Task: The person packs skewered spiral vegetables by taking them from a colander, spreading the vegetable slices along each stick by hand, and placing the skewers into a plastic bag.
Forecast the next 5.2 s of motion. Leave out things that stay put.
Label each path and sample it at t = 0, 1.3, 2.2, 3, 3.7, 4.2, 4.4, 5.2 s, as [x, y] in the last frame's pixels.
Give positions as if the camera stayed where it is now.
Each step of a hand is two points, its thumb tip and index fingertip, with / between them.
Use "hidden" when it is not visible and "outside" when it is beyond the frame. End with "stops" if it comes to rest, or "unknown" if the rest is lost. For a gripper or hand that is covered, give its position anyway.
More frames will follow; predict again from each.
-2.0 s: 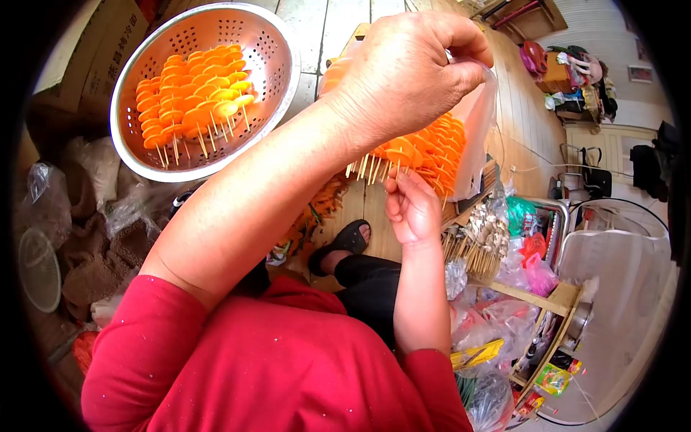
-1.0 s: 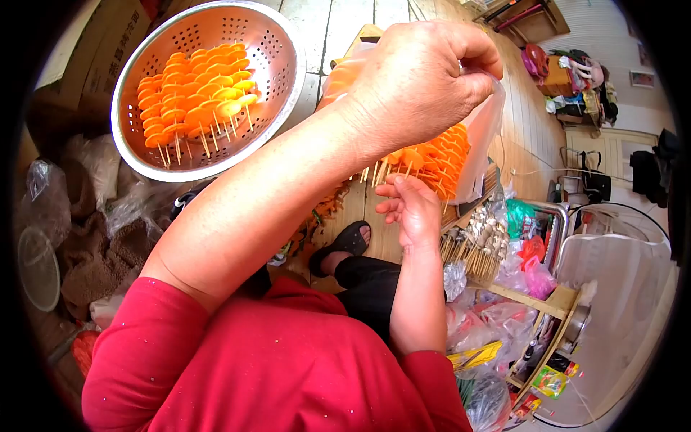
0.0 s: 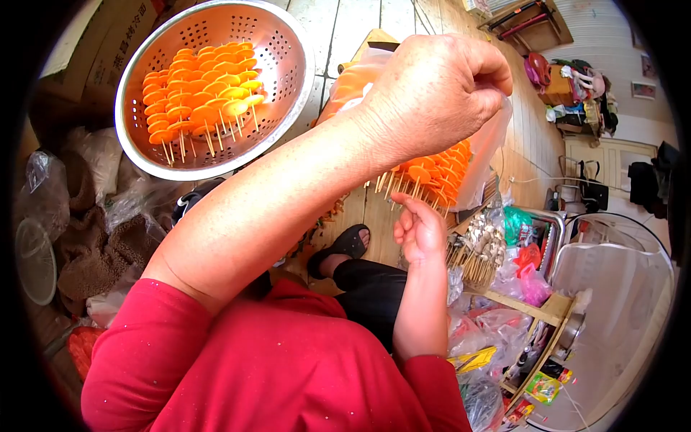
clear plastic bag: [480, 144] [342, 88] [364, 77] [503, 170] [507, 162] [495, 164] [493, 162] [394, 115]
bunch of orange slice skewers: [159, 107] [122, 114] [278, 101] [458, 193] [462, 173] stops
left hand: [498, 98]/[495, 87] [484, 109]/[491, 104] [490, 92]/[491, 86] [530, 137]/[521, 113] [545, 128]/[531, 120] [542, 122]/[527, 115] [533, 118]/[524, 109] [529, 121]/[521, 111]
right hand: [411, 199]/[396, 198] [165, 151]/[170, 158] [335, 214]/[333, 231] [443, 237]/[431, 234] [452, 203]/[444, 196] [456, 206]/[445, 205] [454, 204]/[445, 204] [453, 200]/[452, 200]

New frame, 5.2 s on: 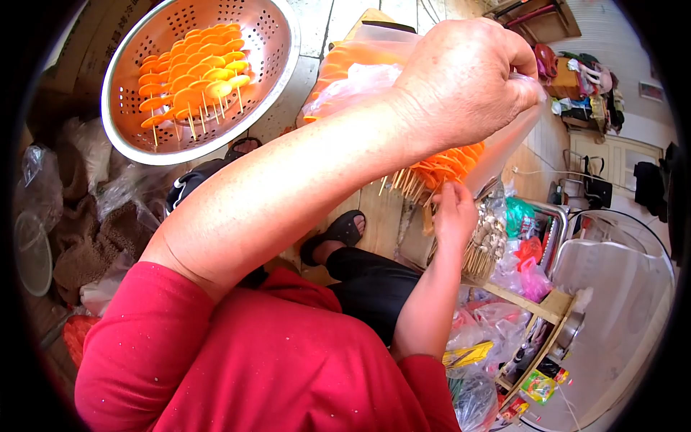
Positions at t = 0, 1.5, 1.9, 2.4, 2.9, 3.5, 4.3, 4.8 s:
clear plastic bag: [373, 84] [341, 71] [341, 67] [336, 70] [350, 64] [501, 140] [347, 66] [341, 68]
bunch of orange slice skewers: hidden [169, 74] [182, 66] [170, 56] [286, 127] [452, 164] hidden hidden
left hand: [534, 92]/[524, 81] [513, 110]/[508, 103] [508, 111]/[507, 110] [513, 116]/[506, 113] [519, 96]/[516, 87] [533, 97]/[524, 81] [523, 97]/[518, 94] [499, 121]/[505, 113]
right hand: [450, 186]/[449, 187] [230, 148]/[237, 132] [194, 110]/[222, 103] [191, 81]/[187, 84] [347, 250]/[332, 246] [436, 207]/[431, 193] [418, 212]/[402, 206] [189, 128]/[193, 124]

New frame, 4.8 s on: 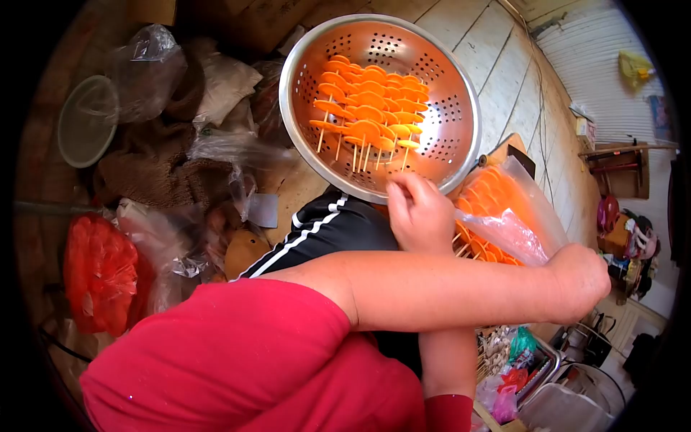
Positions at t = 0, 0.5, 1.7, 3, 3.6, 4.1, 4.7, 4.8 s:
clear plastic bag: [512, 214] [506, 210] [571, 316] [574, 312] [523, 224] [508, 211] stops
bunch of orange slice skewers: [369, 106] [374, 105] [517, 310] [520, 282] hidden hidden hidden hidden
left hand: [574, 302]/[578, 297] [576, 303]/[577, 298] [596, 308]/[597, 296] [596, 296]/[597, 293] [596, 294]/[596, 290] [579, 300]/[581, 295] stops
right hand: [396, 185]/[397, 182] [366, 153]/[369, 162] [479, 352]/[470, 344] [497, 299]/[486, 296] [470, 309]/[453, 311] [356, 143]/[362, 146] [325, 143]/[334, 155] [327, 139]/[327, 148]

